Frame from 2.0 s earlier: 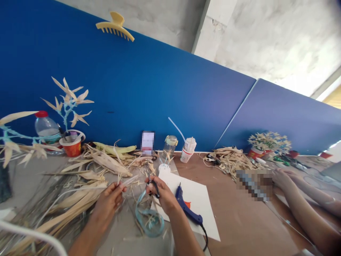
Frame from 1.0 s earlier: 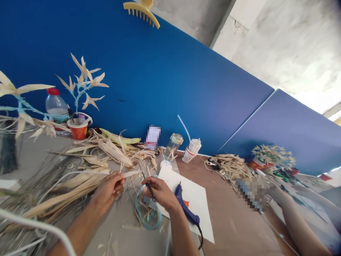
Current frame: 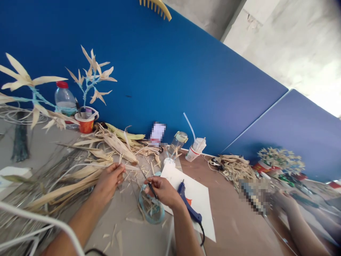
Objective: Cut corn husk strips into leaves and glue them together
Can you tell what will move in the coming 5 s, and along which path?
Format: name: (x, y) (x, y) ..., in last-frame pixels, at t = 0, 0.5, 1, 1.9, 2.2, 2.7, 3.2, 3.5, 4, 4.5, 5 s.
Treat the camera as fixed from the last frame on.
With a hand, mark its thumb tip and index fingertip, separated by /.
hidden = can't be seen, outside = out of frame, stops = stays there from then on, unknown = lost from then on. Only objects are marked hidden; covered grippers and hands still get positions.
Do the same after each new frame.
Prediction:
black-handled scissors: (149, 185) (146, 188) (150, 184) (147, 190) (147, 191) (147, 192) (147, 192) (147, 192) (148, 193) (147, 185) (144, 185)
right hand: (143, 191)/(143, 186) (141, 196)/(142, 192) (146, 193)/(146, 189) (145, 203)/(144, 198) (145, 205)/(145, 198) (145, 205)/(145, 199) (145, 206)/(144, 199) (145, 206)/(144, 200) (146, 205)/(145, 200) (148, 195)/(145, 191) (145, 194)/(146, 175)

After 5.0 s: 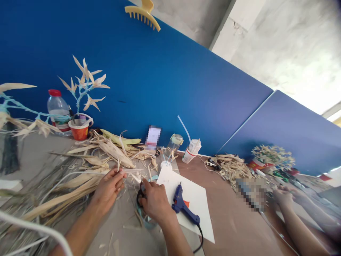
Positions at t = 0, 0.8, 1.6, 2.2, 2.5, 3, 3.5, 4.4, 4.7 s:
pale corn husk strip: (119, 166) (138, 175) (144, 180) (145, 179) (145, 177) stops
left hand: (127, 171)/(123, 172) (137, 176)/(136, 180) (142, 187)/(140, 186) (143, 187)/(139, 186) (143, 184)/(138, 183) stops
right hand: (142, 199)/(143, 180) (148, 176)/(145, 182) (148, 179)/(147, 185) (148, 178)/(148, 186) (145, 180)/(147, 185) (143, 182)/(145, 180) (144, 182)/(145, 185) stops

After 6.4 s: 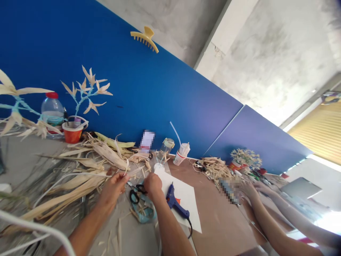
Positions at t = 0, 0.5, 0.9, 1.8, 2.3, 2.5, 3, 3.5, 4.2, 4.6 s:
pale corn husk strip: (127, 168) (127, 170) (132, 173) (134, 170) (127, 167) (129, 169) (135, 172) (136, 172) (120, 165) (131, 171)
narrow corn husk leaf: hidden hidden hidden (144, 175) (149, 172) (138, 179) (139, 179) (140, 180) (159, 170) (136, 183)
left hand: (132, 174)/(128, 178) (131, 174)/(128, 179) (135, 178)/(132, 183) (137, 179)/(131, 185) (131, 173)/(125, 179) (133, 176)/(128, 182) (138, 178)/(133, 185) (138, 179)/(132, 186) (127, 172)/(121, 179) (135, 177)/(130, 182)
right hand: (149, 179)/(148, 179) (134, 180)/(131, 183) (136, 176)/(134, 188) (143, 174)/(146, 188) (155, 167)/(148, 179) (144, 170)/(136, 187) (138, 174)/(134, 191) (139, 175)/(144, 192) (157, 166)/(156, 180) (138, 173)/(132, 189)

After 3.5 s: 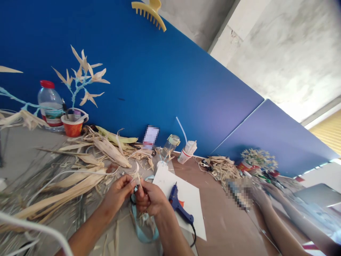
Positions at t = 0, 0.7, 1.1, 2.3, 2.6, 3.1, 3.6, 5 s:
pale corn husk strip: (136, 171) (119, 164) (131, 170) (131, 169) (117, 162) (129, 167) (132, 169) (138, 171)
narrow corn husk leaf: (140, 181) (162, 171) (136, 184) (147, 177) (157, 170) (153, 169) (153, 170) (145, 174)
left hand: (138, 181)/(132, 187) (126, 172)/(120, 179) (135, 177)/(130, 182) (132, 176)/(125, 183) (124, 170)/(117, 175) (134, 177)/(129, 180) (135, 178)/(131, 182) (140, 183)/(137, 183)
right hand: (140, 175)/(144, 194) (160, 166)/(158, 182) (138, 173)/(131, 190) (149, 171)/(154, 191) (160, 166)/(156, 176) (150, 175)/(149, 174) (149, 177)/(151, 179) (141, 187)/(142, 187)

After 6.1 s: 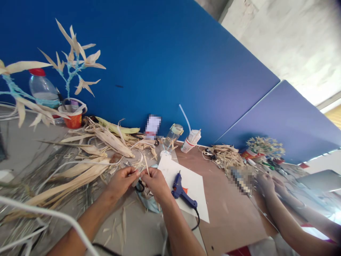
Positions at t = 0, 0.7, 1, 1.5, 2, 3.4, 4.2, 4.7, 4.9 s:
pale corn husk strip: (140, 163) (139, 162) (140, 163) (140, 162) (134, 158) (143, 167) (143, 166) (139, 163) (139, 163)
narrow corn husk leaf: (147, 165) (147, 165) (147, 165) (147, 165) (152, 157) (150, 164) (148, 166) (144, 163) (144, 162)
left hand: (143, 172)/(138, 177) (142, 171)/(137, 177) (143, 172)/(138, 177) (142, 171)/(138, 175) (140, 168)/(135, 172) (142, 171)/(141, 171) (142, 171)/(140, 173) (138, 169)/(136, 169) (139, 169)/(137, 169)
right hand: (142, 175)/(142, 178) (142, 175)/(141, 178) (143, 177)/(143, 178) (143, 176)/(145, 178) (149, 165)/(149, 164) (149, 165)/(151, 167) (147, 167)/(151, 169) (151, 164)/(151, 164) (143, 167)/(144, 168)

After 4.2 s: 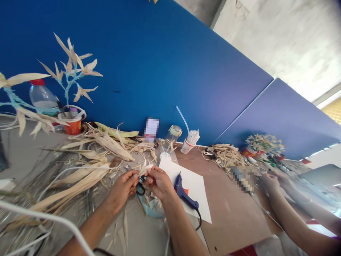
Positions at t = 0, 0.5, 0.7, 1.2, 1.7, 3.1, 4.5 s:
pale corn husk strip: (142, 169) (138, 166) (139, 166) (139, 167) (138, 166) (134, 163) (135, 163)
narrow corn husk leaf: (148, 169) (144, 166) (144, 165) (145, 165) (142, 165) (138, 162) (138, 163)
blue hot glue gun: (184, 194) (184, 194) (184, 194) (184, 194) (174, 194) (154, 183) (153, 184)
left hand: (142, 173)/(140, 176) (138, 172)/(136, 173) (139, 172)/(137, 173) (138, 172)/(138, 173) (137, 173)/(137, 172) (133, 169)/(134, 170) (134, 169)/(135, 170)
right hand: (147, 169)/(151, 172) (150, 166)/(151, 166) (142, 170)/(144, 171) (141, 171)/(143, 173) (169, 179)/(167, 177) (146, 192)/(147, 189) (145, 191)/(146, 191)

